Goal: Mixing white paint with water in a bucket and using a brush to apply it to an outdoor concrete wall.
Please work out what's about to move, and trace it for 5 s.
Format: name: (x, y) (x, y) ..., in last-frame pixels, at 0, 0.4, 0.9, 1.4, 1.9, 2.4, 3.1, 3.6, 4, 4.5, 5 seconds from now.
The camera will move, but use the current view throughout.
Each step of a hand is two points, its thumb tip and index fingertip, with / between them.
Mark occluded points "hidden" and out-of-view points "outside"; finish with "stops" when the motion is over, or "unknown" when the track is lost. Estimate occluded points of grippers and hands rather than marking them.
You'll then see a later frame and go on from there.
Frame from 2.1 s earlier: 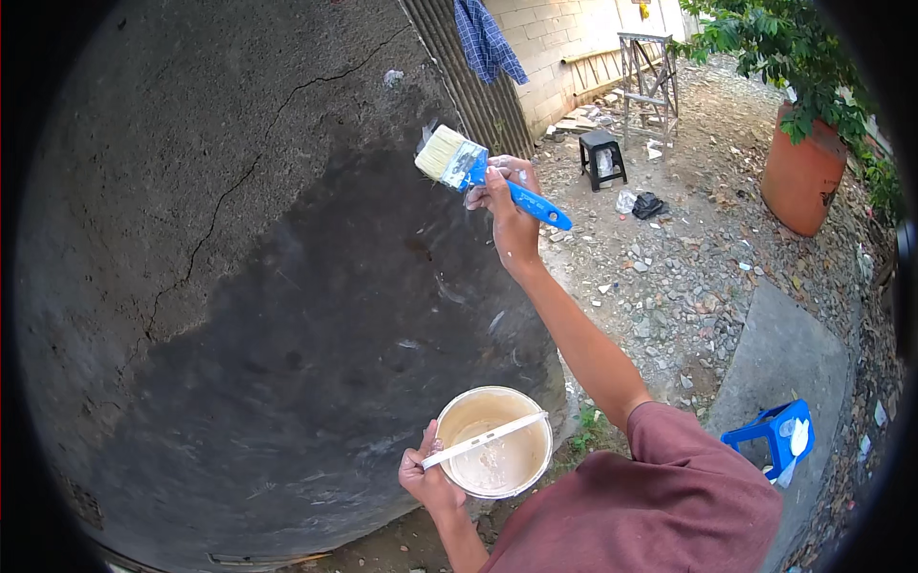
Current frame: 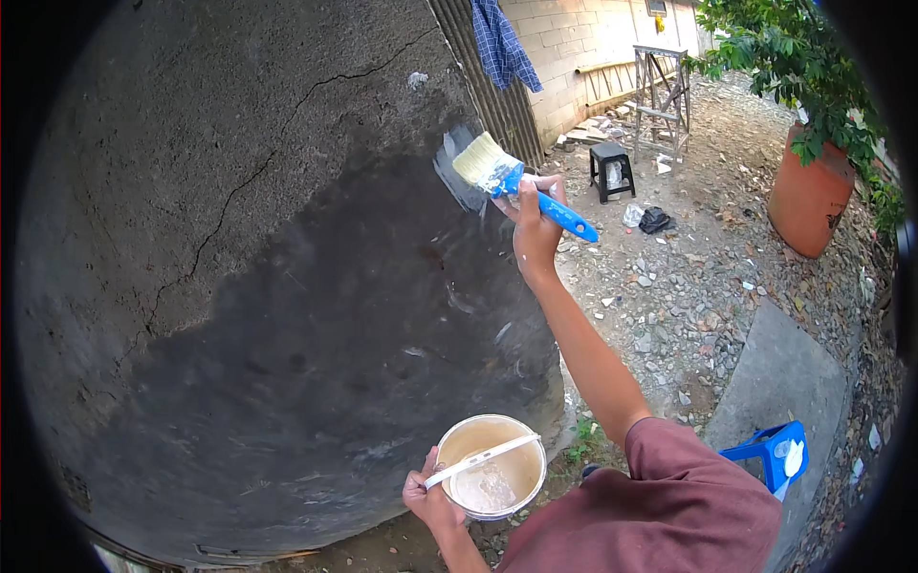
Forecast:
blue-handled paintbrush: (519, 185) (536, 212) (524, 198) (529, 198) (512, 219) (495, 160) (534, 212) (529, 256) (535, 237) (547, 288) (547, 271)
white paint bucket: (491, 466) (496, 461) (495, 464) (497, 465) (495, 469) (502, 469) (507, 469) (510, 468) (523, 457) (505, 458) (503, 454)
right hand: (527, 178)/(529, 187) (544, 205)/(545, 211) (522, 195)/(530, 203) (533, 194)/(540, 201) (510, 216)/(519, 224) (497, 155)/(503, 165) (538, 202)/(541, 213) (531, 254)/(540, 265) (541, 229)/(545, 238) (549, 287)/(554, 294) (545, 260)/(549, 269)

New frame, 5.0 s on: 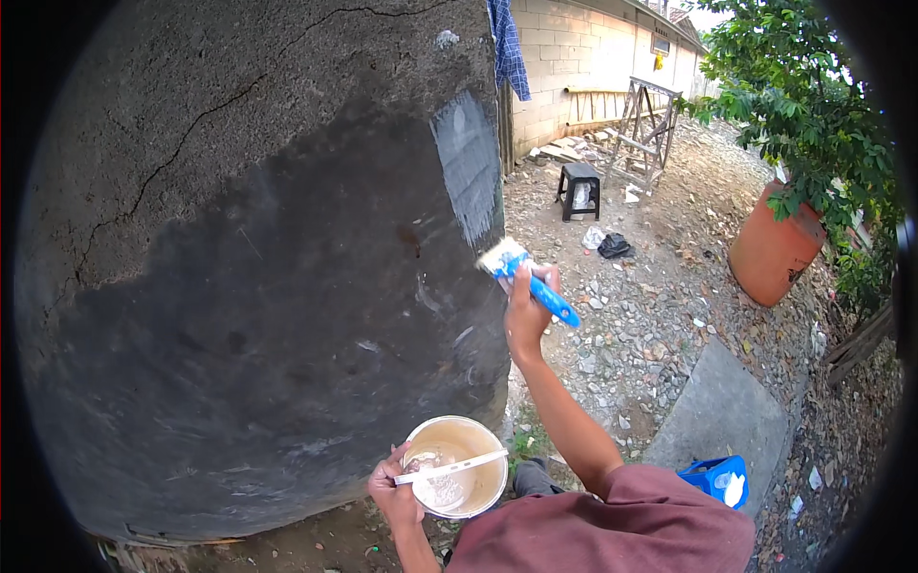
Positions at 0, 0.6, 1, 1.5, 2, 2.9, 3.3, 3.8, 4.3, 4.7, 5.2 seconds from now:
blue-handled paintbrush: (525, 278) (534, 191) (518, 225) (523, 273) (518, 259) (520, 277) (515, 322) (523, 315) (526, 257) (522, 306) (527, 286)
right hand: (525, 266)/(527, 276) (546, 180)/(545, 192) (524, 218)/(525, 230) (528, 270)/(531, 281) (525, 255)/(528, 265) (526, 277)/(530, 284) (519, 321)/(522, 328) (526, 307)/(527, 316) (538, 250)/(540, 261) (524, 307)/(528, 315) (535, 286)/(536, 294)

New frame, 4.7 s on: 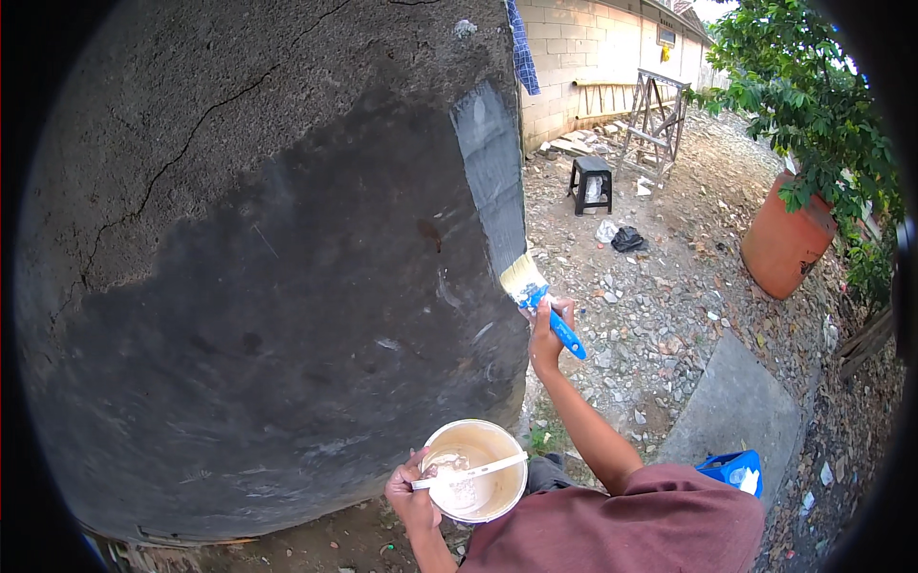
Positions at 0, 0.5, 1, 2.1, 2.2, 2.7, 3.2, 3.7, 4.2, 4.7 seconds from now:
blue-handled paintbrush: (541, 301) (547, 280) (544, 313) (546, 308) (546, 297) (545, 328) (550, 301) (546, 330) (544, 320) (559, 319)
white paint bucket: (473, 471) (476, 472) (471, 472) (506, 446) (510, 443) (530, 433) (515, 436) (493, 442) stops
left hand: (434, 470)/(419, 485) (436, 472)/(419, 487) (431, 470)/(414, 486) (465, 440)/(445, 457) (469, 439)/(450, 455) (489, 429)/(472, 446) (473, 430)/(452, 448) (456, 426)/(431, 439) stops
right hand: (544, 302)/(547, 309) (555, 280)/(556, 288) (550, 311)/(551, 319) (555, 304)/(540, 296) (556, 295)/(541, 285) (548, 325)/(541, 316) (556, 299)/(554, 284) (549, 325)/(550, 313) (546, 317)/(548, 305) (563, 315)/(563, 303)

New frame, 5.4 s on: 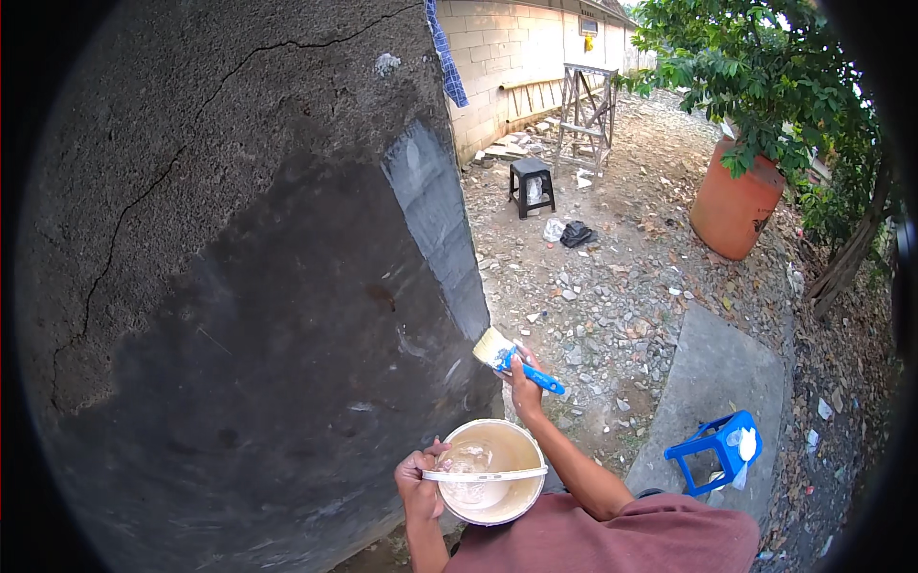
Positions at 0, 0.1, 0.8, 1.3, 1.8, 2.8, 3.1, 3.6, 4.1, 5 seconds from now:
blue-handled paintbrush: (515, 362) (519, 367) (509, 352) (521, 360) (510, 360) (519, 372) (522, 366) (523, 341) (523, 366) (523, 367)
right hand: (514, 358)/(514, 347) (519, 361)/(519, 351) (511, 350)/(509, 337) (522, 356)/(520, 344) (507, 357)/(509, 344) (516, 368)/(519, 357) (514, 362)/(517, 351) (520, 338)/(521, 323) (519, 360)/(520, 349) (521, 361)/(522, 350)

